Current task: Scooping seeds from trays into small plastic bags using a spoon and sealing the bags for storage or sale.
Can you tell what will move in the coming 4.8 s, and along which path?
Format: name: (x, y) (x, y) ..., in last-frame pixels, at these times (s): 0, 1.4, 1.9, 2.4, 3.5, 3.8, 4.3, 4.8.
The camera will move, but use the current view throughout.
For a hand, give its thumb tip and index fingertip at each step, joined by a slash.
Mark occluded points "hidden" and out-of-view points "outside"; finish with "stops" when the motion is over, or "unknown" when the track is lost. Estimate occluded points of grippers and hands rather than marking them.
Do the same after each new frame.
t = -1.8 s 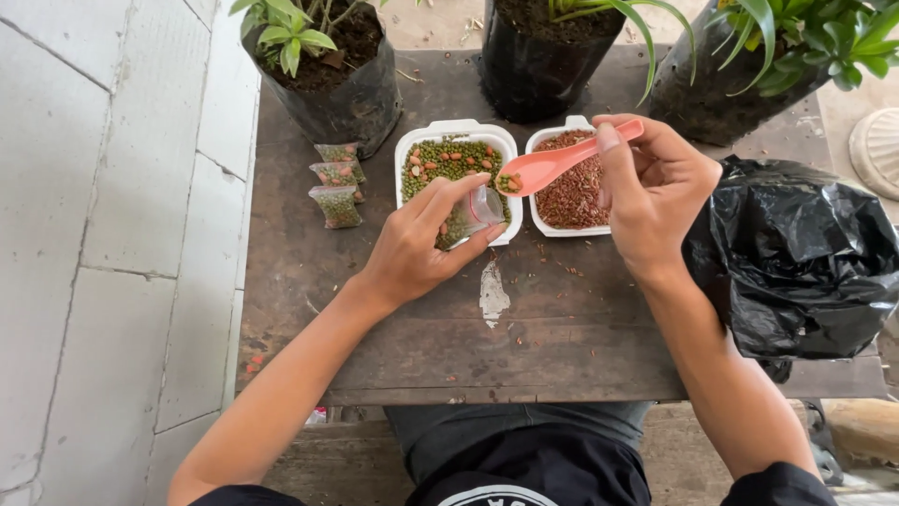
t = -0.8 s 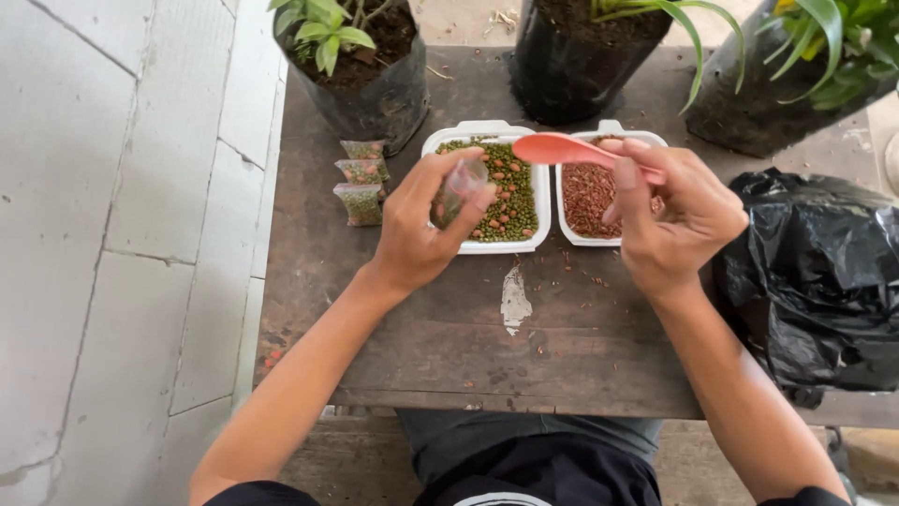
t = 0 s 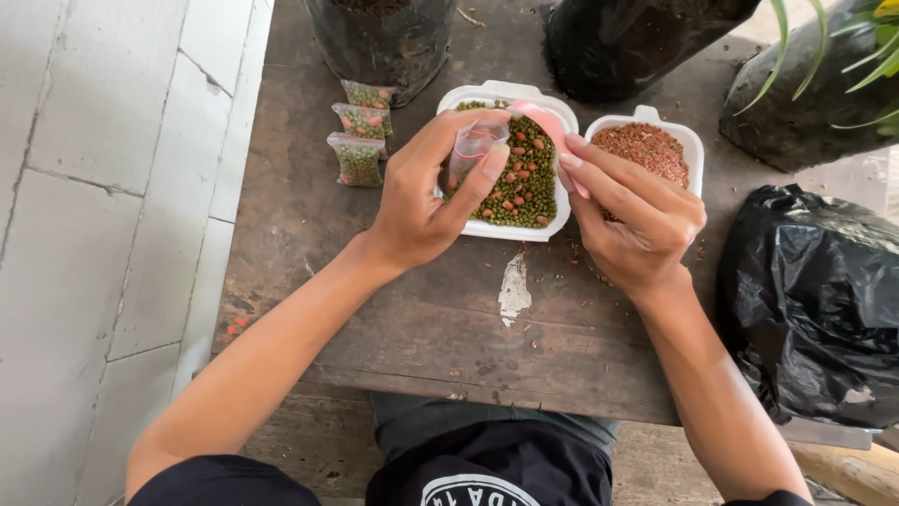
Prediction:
pink plastic spoon: (553, 132) (556, 134) (558, 133) (539, 137) (579, 150) (558, 169) (612, 148) (629, 168)
small clear plastic seed bag: (473, 149) (473, 154) (472, 151) (436, 135) (438, 119) (445, 135) (481, 147) (517, 188)
left hand: (500, 150)/(508, 112) (498, 147)/(509, 106) (498, 147)/(510, 105) (450, 127)/(474, 87) (465, 131)/(454, 76) (465, 134)/(484, 89) (510, 156)/(504, 86) (543, 204)/(550, 142)
right hand: (566, 165)/(556, 166) (569, 164)/(549, 161) (570, 157)/(550, 162) (551, 166)/(534, 166) (604, 161)/(615, 144) (578, 181)/(582, 165) (652, 140)/(662, 120) (678, 156)/(689, 129)

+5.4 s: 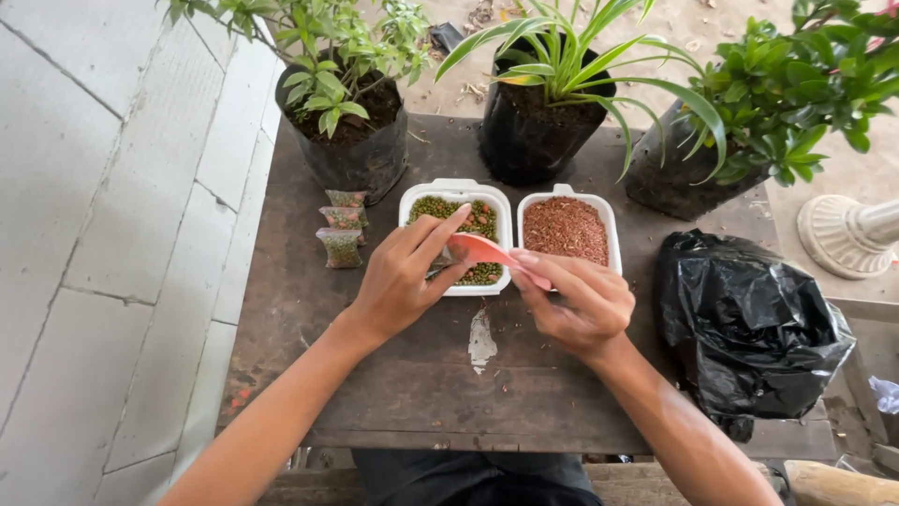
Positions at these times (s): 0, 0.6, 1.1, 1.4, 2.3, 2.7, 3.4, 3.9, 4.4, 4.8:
pink plastic spoon: (499, 254) (546, 212) (518, 216) (507, 229) (551, 227) (523, 244) (496, 254) (517, 231) (505, 227) (497, 235)
small clear plastic seed bag: (444, 254) (449, 247) (420, 241) (425, 239) (455, 259) (456, 267) (445, 263) (444, 249) (437, 246) (437, 246)
left hand: (471, 260)/(468, 212) (471, 254)/(469, 207) (434, 240)/(442, 205) (444, 247)/(445, 206) (477, 274)/(468, 223) (484, 278)/(478, 231) (478, 272)/(471, 228) (467, 261)/(461, 227) (457, 251)/(462, 226) (459, 252)/(464, 228)
right hand: (515, 263)/(519, 260) (575, 214)/(578, 205) (529, 218)/(527, 212) (527, 225)/(526, 218) (585, 208)/(577, 200) (551, 231)/(548, 223) (520, 259)/(521, 253) (548, 244)/(549, 236) (518, 232)/(519, 224) (516, 236)/(512, 227)

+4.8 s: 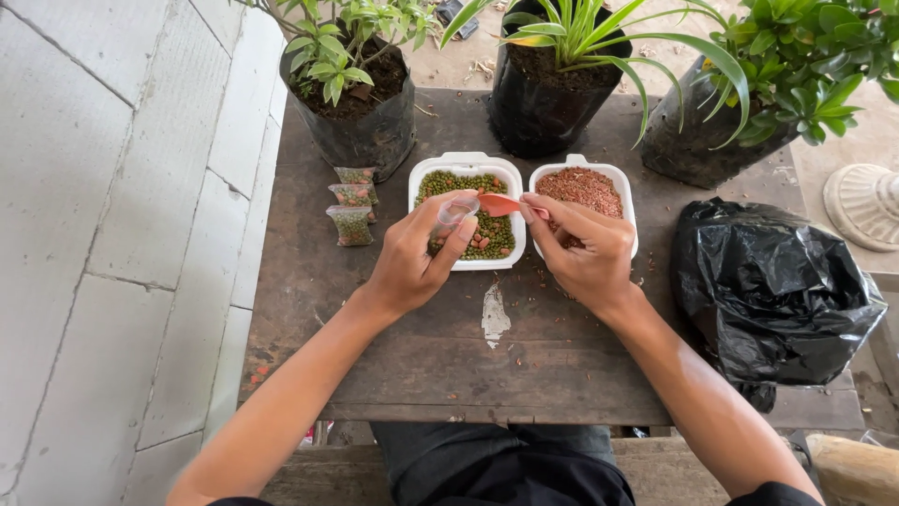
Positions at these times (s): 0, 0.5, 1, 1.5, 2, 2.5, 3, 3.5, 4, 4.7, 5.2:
pink plastic spoon: (511, 205) (521, 201) (544, 185) (554, 181) (545, 194) (523, 213) (523, 221) (565, 179) (516, 208) (536, 186) (553, 180)
small clear plastic seed bag: (451, 218) (449, 217) (454, 205) (455, 211) (464, 221) (467, 232) (462, 235) (460, 222) stops
left hand: (474, 223)/(477, 198) (470, 222)/(472, 193) (471, 215)/(465, 171) (472, 219)/(469, 178) (484, 233)/(479, 188) (494, 243)/(485, 198) (495, 242)/(486, 198) (489, 231)/(479, 190) stops
right hand: (531, 206)/(527, 196) (547, 196)/(547, 182) (574, 175)/(577, 164) (588, 173)/(592, 161) (578, 184)/(584, 175) (553, 202)/(556, 188) (536, 221)/(538, 215) (596, 174)/(591, 163) (532, 205)/(528, 195) (567, 177)/(566, 167) (589, 168)/(590, 157)

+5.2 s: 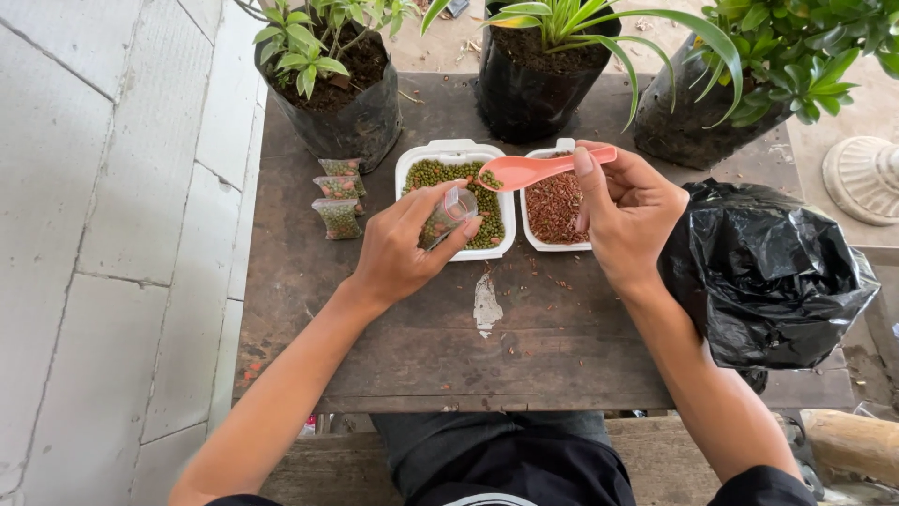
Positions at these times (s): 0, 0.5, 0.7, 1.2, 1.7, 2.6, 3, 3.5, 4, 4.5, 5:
pink plastic spoon: (541, 169) (537, 182) (527, 191) (508, 205) (528, 184) (500, 189) stops
small clear plastic seed bag: (448, 215) (451, 218) (449, 221) (448, 222) (452, 213) (443, 193) (478, 226) (478, 283) (468, 295) (495, 262) (495, 250)
left hand: (477, 224)/(466, 183) (479, 228)/(465, 191) (479, 228)/(465, 191) (477, 229)/(468, 192) (473, 222)/(461, 190) (469, 216)/(460, 176) (493, 249)/(490, 212) (453, 273)/(467, 184) (474, 263)/(490, 243) (493, 256)/(494, 244) (491, 252)/(496, 241)
right hand: (578, 156)/(578, 144) (568, 170)/(571, 161) (559, 177)/(565, 168) (534, 202)/(539, 192) (560, 190)/(562, 178) (517, 193)/(514, 190) (501, 226)/(503, 205) (499, 270)/(502, 270) (477, 290)/(479, 291) (505, 251)/(506, 252) (508, 246)/(508, 242)

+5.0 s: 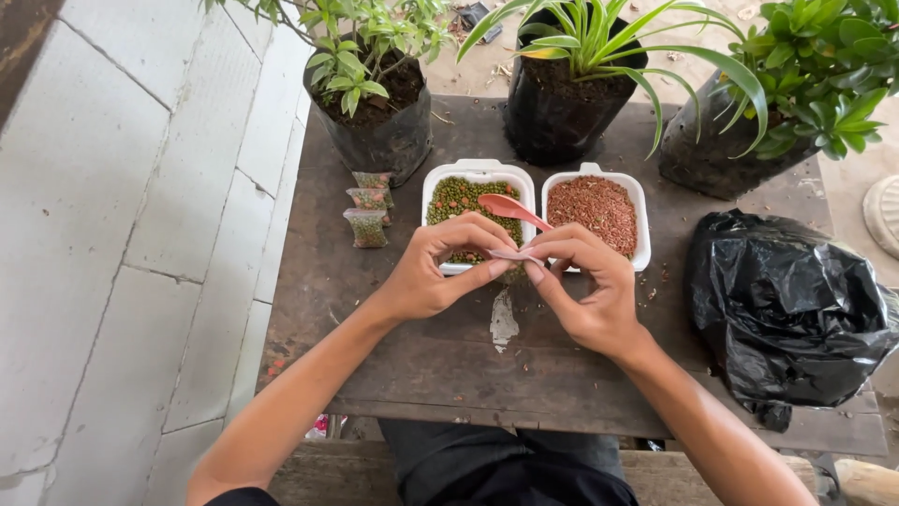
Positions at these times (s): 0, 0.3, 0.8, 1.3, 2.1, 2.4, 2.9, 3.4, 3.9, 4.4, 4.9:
small clear plastic seed bag: (511, 266) (508, 264) (493, 270) (491, 302) (498, 301) (494, 303) (491, 310) (490, 301) (497, 303) (489, 309) (487, 311)
left hand: (507, 267)/(513, 257) (503, 255)/(512, 246) (494, 248)/(508, 252) (500, 278)/(527, 270) (492, 294)/(496, 295) (488, 296)/(494, 295) (483, 302)/(485, 299) (493, 312)/(491, 286) (497, 311)/(497, 282) (498, 292)/(494, 279) (499, 291)/(493, 282)
right hand: (525, 262)/(525, 259) (527, 258)/(521, 249) (536, 271)/(522, 246) (507, 301)/(507, 292) (502, 292)/(509, 291) (502, 296)/(510, 293) (502, 303)/(520, 303) (503, 305)/(503, 303) (504, 305)/(505, 308) (499, 305)/(505, 308) (502, 313)/(502, 311)

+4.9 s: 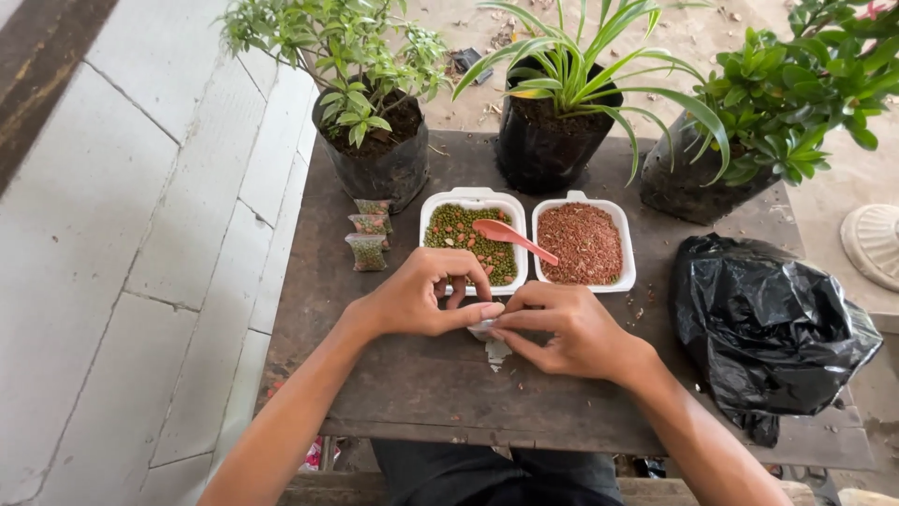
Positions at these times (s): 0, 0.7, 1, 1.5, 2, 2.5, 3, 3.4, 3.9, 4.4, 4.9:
small clear plastic seed bag: (485, 327) (499, 308) (499, 312) (501, 325) (500, 335) (503, 338) (504, 334) (511, 313) (510, 312) (508, 323) (506, 328)
left hand: (496, 308)/(490, 300) (500, 327)/(509, 303) (497, 314)/(496, 304) (514, 341)/(508, 316) (499, 339)/(507, 326) (497, 330)/(495, 329) (497, 326)/(491, 324) (519, 341)/(511, 314) (506, 320)/(505, 317) (503, 325)/(504, 324) (499, 327)/(496, 325)
right hand: (499, 330)/(499, 328) (509, 305)/(504, 310) (508, 305)/(503, 302) (509, 319)/(504, 313) (515, 333)/(510, 332) (512, 340)/(519, 335) (518, 340)/(531, 339) (514, 325)/(523, 331) (514, 322)/(512, 308) (515, 325)/(515, 317) (517, 328)/(522, 322)

